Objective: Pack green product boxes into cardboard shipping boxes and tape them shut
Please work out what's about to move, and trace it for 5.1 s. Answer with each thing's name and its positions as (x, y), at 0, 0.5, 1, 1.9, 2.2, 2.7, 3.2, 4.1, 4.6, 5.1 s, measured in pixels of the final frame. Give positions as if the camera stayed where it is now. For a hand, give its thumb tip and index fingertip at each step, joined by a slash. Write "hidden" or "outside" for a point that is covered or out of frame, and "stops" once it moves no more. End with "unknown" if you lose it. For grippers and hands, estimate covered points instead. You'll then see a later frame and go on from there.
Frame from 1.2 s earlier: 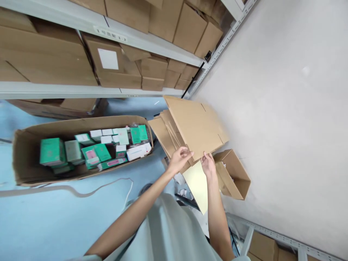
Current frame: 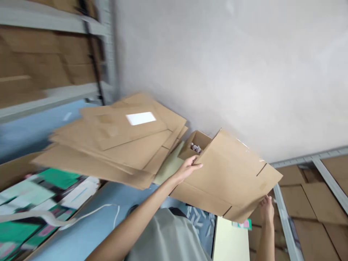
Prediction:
brown cardboard shipping box: (228, 176) (252, 216) outside outside outside outside outside outside outside outside
left hand: (204, 165)/(203, 161) (236, 190)/(234, 186) (257, 238)/(256, 235) outside/(294, 259) outside outside unknown
right hand: (270, 195)/(262, 189) outside outside outside outside unknown

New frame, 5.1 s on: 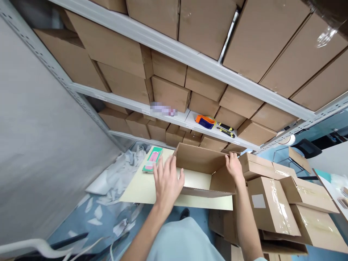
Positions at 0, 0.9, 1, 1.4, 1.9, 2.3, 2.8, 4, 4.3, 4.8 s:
brown cardboard shipping box: (204, 171) (201, 173) (203, 173) (200, 171) (195, 172) (197, 171) (199, 172) (198, 171) (194, 172) (193, 177)
left hand: (181, 169)/(177, 156) (177, 180)/(183, 173) (175, 182)/(183, 175) (174, 186)/(183, 190) (178, 180)/(186, 178) (177, 187)/(182, 175) (180, 175)/(168, 157) (182, 165)/(177, 157) (179, 168)/(179, 163) (179, 172)/(180, 164)
right hand: (226, 155)/(227, 155) (229, 157)/(231, 156) (231, 159)/(232, 158) (230, 152)/(232, 156) (226, 158)/(226, 154) (232, 154)/(228, 151) (228, 168)/(226, 160) (225, 175)/(226, 166) (224, 175)/(225, 174) (219, 176)/(226, 177)

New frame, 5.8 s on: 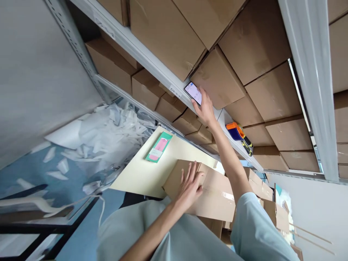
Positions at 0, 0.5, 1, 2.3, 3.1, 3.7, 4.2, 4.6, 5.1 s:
orange and blue tape dispenser: (235, 131) (235, 131) (235, 131) (234, 130) (239, 166) (226, 194) (234, 197) (248, 210) (238, 211)
left hand: (195, 187)/(203, 178) (199, 186)/(205, 177) (200, 185)/(205, 177) (235, 154)/(234, 144) (243, 188)/(243, 184) (229, 222)/(229, 216) (246, 217)/(252, 209) (270, 239)/(272, 239) (245, 235)/(253, 239)
right hand: (192, 101)/(196, 86) (183, 120)/(183, 104) (225, 170)/(226, 159) (242, 141)/(245, 133) (248, 181)/(241, 171) (231, 220)/(222, 202) (235, 211)/(236, 206) (250, 218)/(248, 219) (241, 228)/(243, 228)

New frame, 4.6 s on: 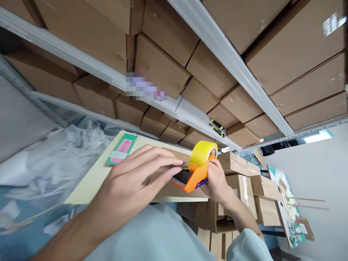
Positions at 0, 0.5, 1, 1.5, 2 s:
brown cardboard shipping box: (174, 185) (174, 185) (174, 185) (174, 174) (164, 169)
orange and blue tape dispenser: (196, 170) (186, 175) (191, 189) (181, 160) (176, 166)
left hand: (176, 165)/(183, 167) (162, 174)/(171, 176) (137, 186)/(129, 180) (148, 166)/(147, 163) (146, 164)/(141, 161)
right hand: (199, 176)/(196, 177) (191, 187)/(193, 187) (202, 204)/(211, 197) (195, 169)/(202, 170) (186, 175)/(192, 176)

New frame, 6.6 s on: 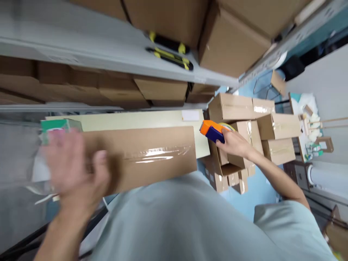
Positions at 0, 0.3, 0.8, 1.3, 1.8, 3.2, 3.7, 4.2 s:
brown cardboard shipping box: (139, 158) (52, 183) (52, 183) (52, 183) (101, 176) (127, 159) (79, 179) (103, 142)
orange and blue tape dispenser: (215, 132) (176, 102) (39, 8) (43, 5) (76, 22) stops
left hand: (119, 155)/(94, 132) (159, 142)/(139, 117) (81, 75)/(69, 41) (135, 113)/(137, 91) (155, 149)/(144, 123) unknown
right hand: (217, 141)/(220, 139) (181, 119)/(184, 115) (67, 35)/(69, 31) (57, 28)/(54, 7) (199, 119)/(200, 103) (174, 145)/(199, 129) (178, 149)/(184, 145) (172, 163)/(174, 153)

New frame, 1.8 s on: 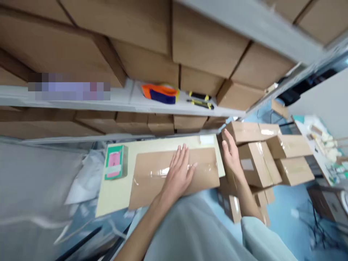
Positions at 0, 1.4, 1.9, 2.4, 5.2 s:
brown cardboard shipping box: (174, 176) (175, 172) (160, 179) (161, 159) outside
right hand: (224, 141)/(223, 130) (203, 161)/(219, 148) (209, 163)/(210, 162) (202, 176)/(201, 169) (150, 196)/(157, 192)

